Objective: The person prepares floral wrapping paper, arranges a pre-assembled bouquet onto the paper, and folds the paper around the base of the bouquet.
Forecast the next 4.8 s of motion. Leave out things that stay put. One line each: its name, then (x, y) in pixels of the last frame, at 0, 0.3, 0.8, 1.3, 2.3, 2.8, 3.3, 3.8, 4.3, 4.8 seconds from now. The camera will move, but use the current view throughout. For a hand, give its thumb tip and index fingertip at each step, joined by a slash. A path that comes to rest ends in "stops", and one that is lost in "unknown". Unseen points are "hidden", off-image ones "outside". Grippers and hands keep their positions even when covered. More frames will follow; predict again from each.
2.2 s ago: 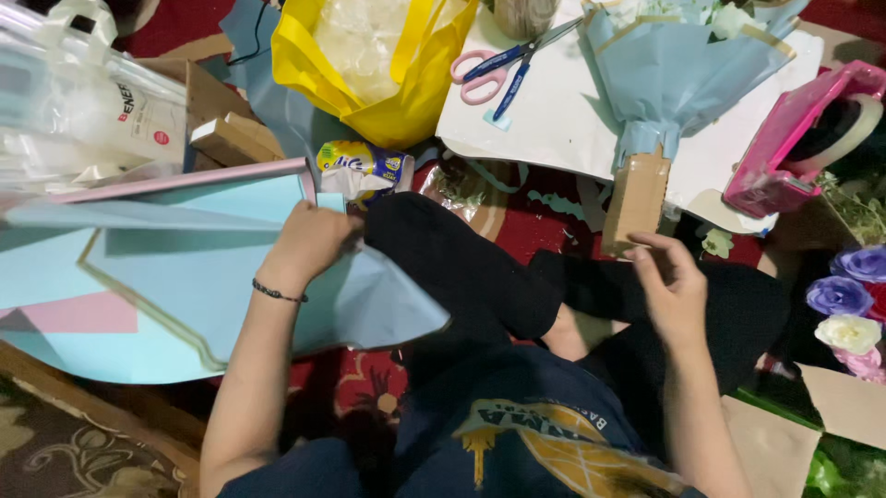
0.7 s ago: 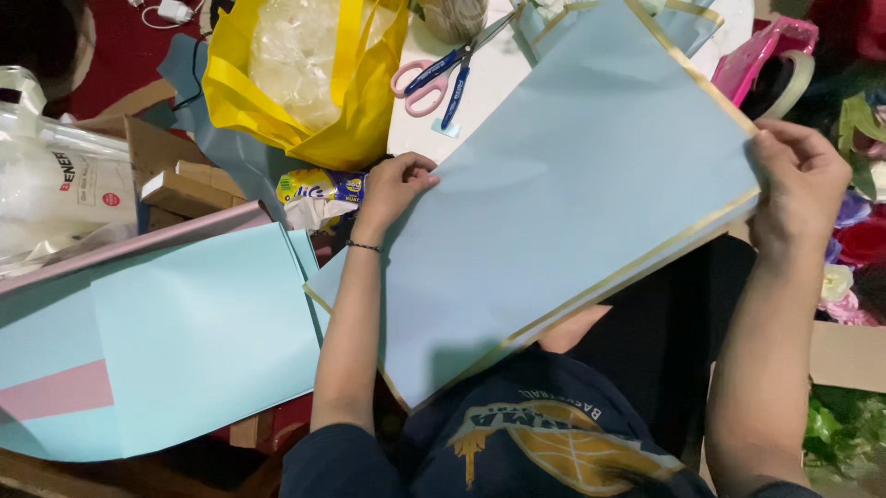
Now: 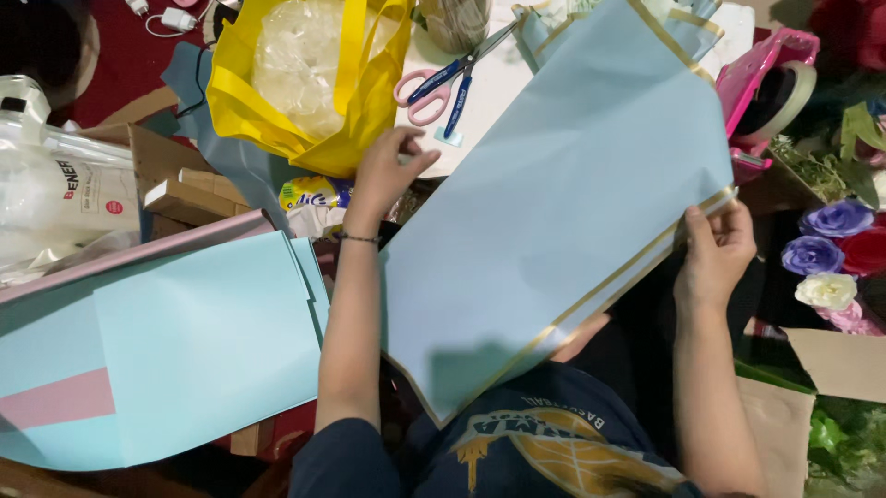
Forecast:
light blue wrapping paper with gold border: (554, 214) (537, 208) (537, 208) (537, 208) (537, 208) (537, 208) (537, 208) (537, 208) (537, 208) (528, 224)
clear plastic tub of gold pieces: (454, 21) outside outside (393, 49) (874, 176) outside (818, 233) (774, 224) stops
sprig of small lilac flowers: hidden hidden outside (529, 7) outside outside hidden hidden hidden hidden
left hand: (437, 153)/(425, 138) (480, 20)/outside outside (442, 74)/(328, 46) (860, 260)/(824, 102) outside (810, 277)/(805, 201) (770, 262)/(759, 196) (760, 304)/(760, 242) (471, 190)/(446, 160)
right hand: (695, 209)/(709, 205) (717, 223)/(810, 215) (511, 3)/outside (436, 51)/(437, 17) outside outside (827, 266)/(817, 265) (758, 271)/(787, 260) (774, 284)/(788, 269) (598, 269)/(615, 253)

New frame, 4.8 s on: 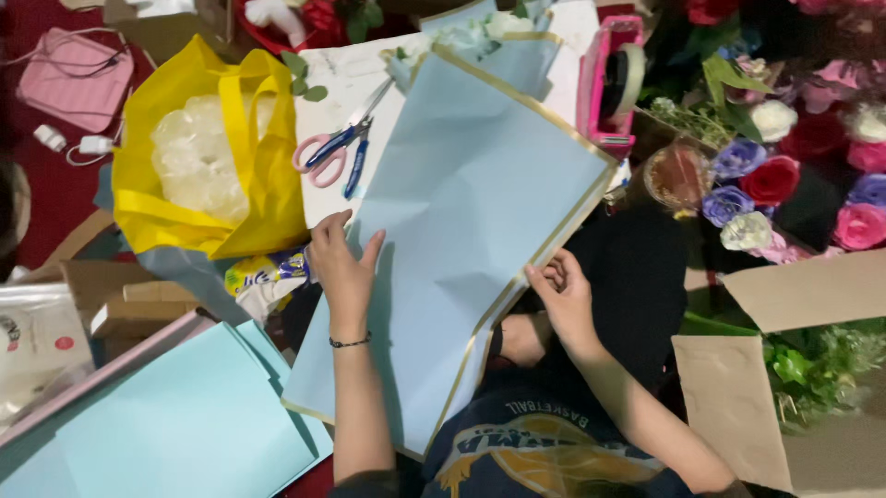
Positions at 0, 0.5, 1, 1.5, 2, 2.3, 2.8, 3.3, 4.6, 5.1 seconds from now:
light blue wrapping paper with gold border: (443, 249) (456, 224) (353, 180) (313, 191) (333, 186) (338, 190) (298, 198) (234, 226) (278, 242) (237, 250)
left hand: (382, 234)/(349, 214) (342, 244)/(331, 234) (259, 252)/(259, 241) (240, 257)/(237, 255) (227, 136)/(189, 144) (198, 151)/(198, 155) (152, 196)/(112, 188) (162, 321)/(122, 347) (91, 336)/(77, 340) outside
right hand: (527, 270)/(540, 249) (572, 222)/(577, 216) (440, 82)/(459, 39) (477, 363)/(479, 372) (463, 327)/(471, 317) (476, 301)/(478, 299) (457, 325)/(458, 320) (449, 256)/(464, 228) (483, 270)/(485, 267) (546, 166)/(557, 115)

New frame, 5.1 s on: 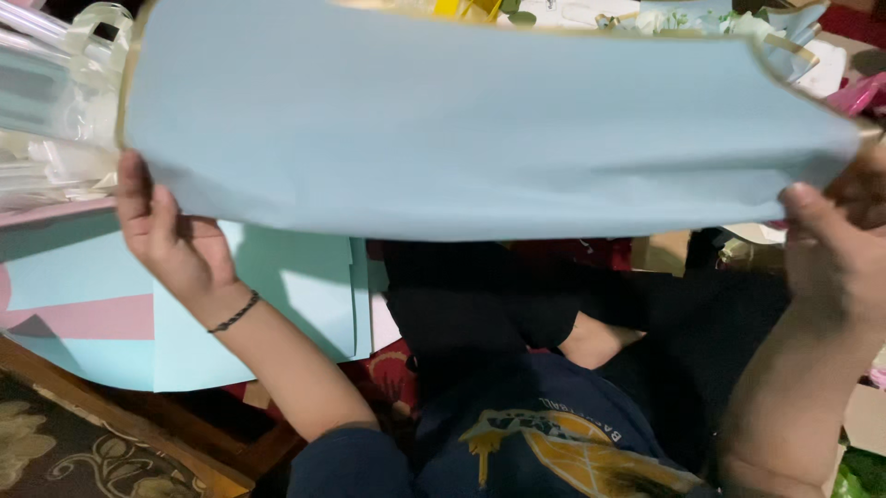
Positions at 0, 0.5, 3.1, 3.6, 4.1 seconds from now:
light blue wrapping paper with gold border: (471, 131) (611, 113) (638, 98) (644, 104) (631, 124)
left hand: (164, 189)/(124, 161) (376, 198)/(354, 161) (393, 173)/(384, 176) (402, 189)/(384, 162) (408, 182)/(400, 172)
right hand: (794, 193)/(839, 148) (851, 171)/outside unknown

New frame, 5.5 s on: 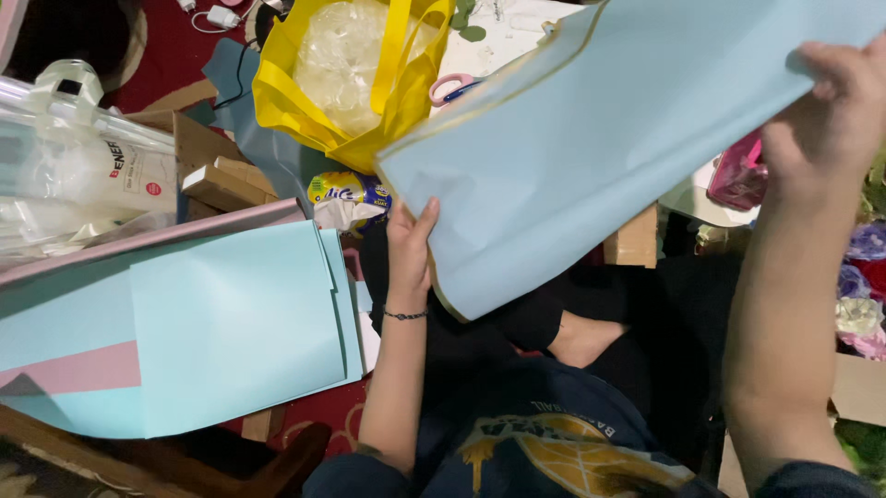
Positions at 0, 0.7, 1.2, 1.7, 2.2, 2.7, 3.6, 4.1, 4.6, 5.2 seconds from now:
light blue wrapping paper with gold border: (623, 138) (599, 101) (622, 147) (613, 137) (612, 157) (596, 118) (482, 152) (486, 140) (462, 116) (452, 112)
bouquet in blue wrap with cardboard base: (634, 238) (634, 238) (634, 238) (634, 238) (634, 238) (634, 238) (634, 238) (856, 88) (668, 95) (609, 84)
left hand: (434, 201)/(422, 178) (442, 250)/(434, 233) (468, 284)/(460, 269) (455, 343)/(470, 336) (515, 164)/(492, 167) (494, 118)/(453, 63) (408, 180)/(399, 178) (432, 176)/(425, 175) (437, 160)/(422, 168) (423, 167)/(404, 174)
right hand: (795, 52)/(829, 46) (675, 214)/(686, 203) (681, 166)/(724, 150) (679, 148)/(724, 109) (688, 145)/(736, 102) (738, 63)/(795, 0) (699, 200)/(699, 185) outside/(871, 168) (655, 220)/(664, 202) (592, 181)/(605, 174)

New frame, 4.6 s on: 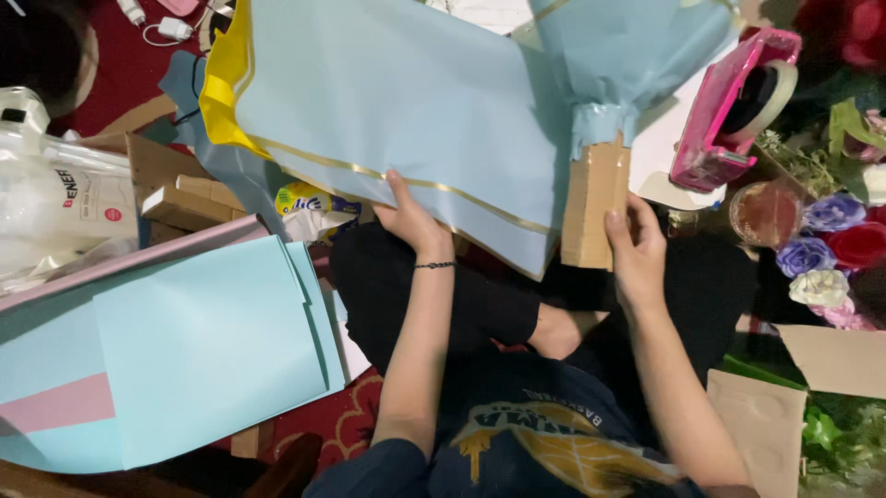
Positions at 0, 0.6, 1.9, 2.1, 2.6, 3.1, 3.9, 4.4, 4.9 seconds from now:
bouquet in blue wrap with cardboard base: (616, 83) (561, 75) (556, 87) stops
small scrap of clear tape: hidden hidden (625, 194) (633, 191) (636, 192) (649, 191) (646, 206) (665, 192) (680, 207)
left hand: (394, 165)/(382, 172) (380, 172)/(364, 179) (617, 178)/(619, 188) (613, 180)/(619, 189) (610, 180)/(621, 190) (606, 181)/(617, 192) (637, 172)/(628, 203) (639, 192)/(650, 164) (654, 185)/(670, 169)
right hand: (615, 209)/(624, 190) (553, 174)/(566, 165) (640, 190)/(630, 198) (647, 196)/(639, 203) (654, 197)/(653, 203) (667, 196)/(669, 203) (660, 204)/(653, 211) (680, 204)/(676, 212) (688, 224)/(679, 231)

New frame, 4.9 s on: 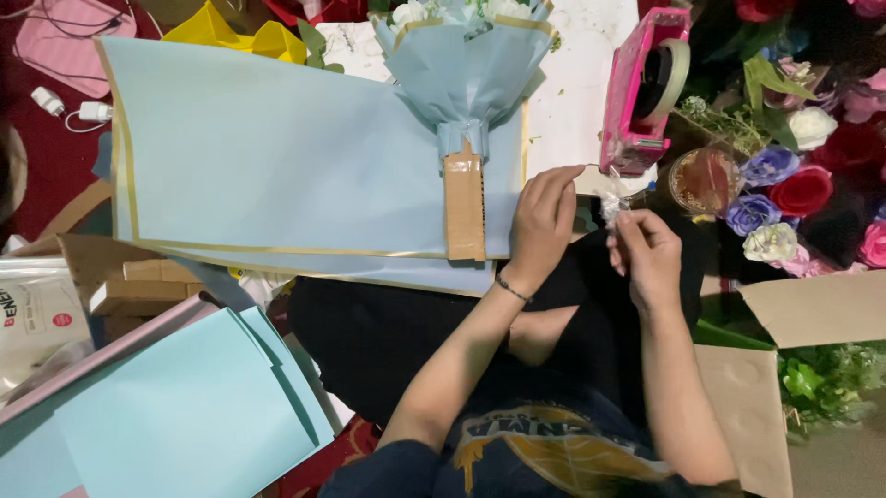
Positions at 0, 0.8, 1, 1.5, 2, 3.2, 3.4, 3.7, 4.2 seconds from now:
light blue wrapping paper with gold border: (316, 163) (316, 163) (316, 163) (316, 163) (316, 163) (316, 163) (316, 163) (322, 164) (336, 164)
bouquet in blue wrap with cardboard base: (464, 108) (464, 108) (464, 108) (464, 108) (464, 108) (464, 108) (464, 108) (463, 99) (562, 54)
small scrap of clear tape: (611, 202) (604, 238) (620, 258) (667, 259) (662, 259) hidden hidden hidden hidden
left hand: (576, 190)/(588, 171) (608, 245)/(600, 228) (619, 260)/(608, 245) (683, 279)/(690, 246) (668, 261)/(666, 254) (515, 304)/(517, 309) (421, 276)/(403, 276) (390, 244)/(336, 274) (388, 238)/(380, 239)
right hand: (622, 217)/(615, 225) (606, 263)/(618, 228) (618, 272)/(630, 251) (665, 255)/(661, 250) (648, 262)/(638, 259) (613, 221)/(610, 215) (526, 243)/(522, 235) (459, 237)/(470, 232) (590, 186)/(585, 182)

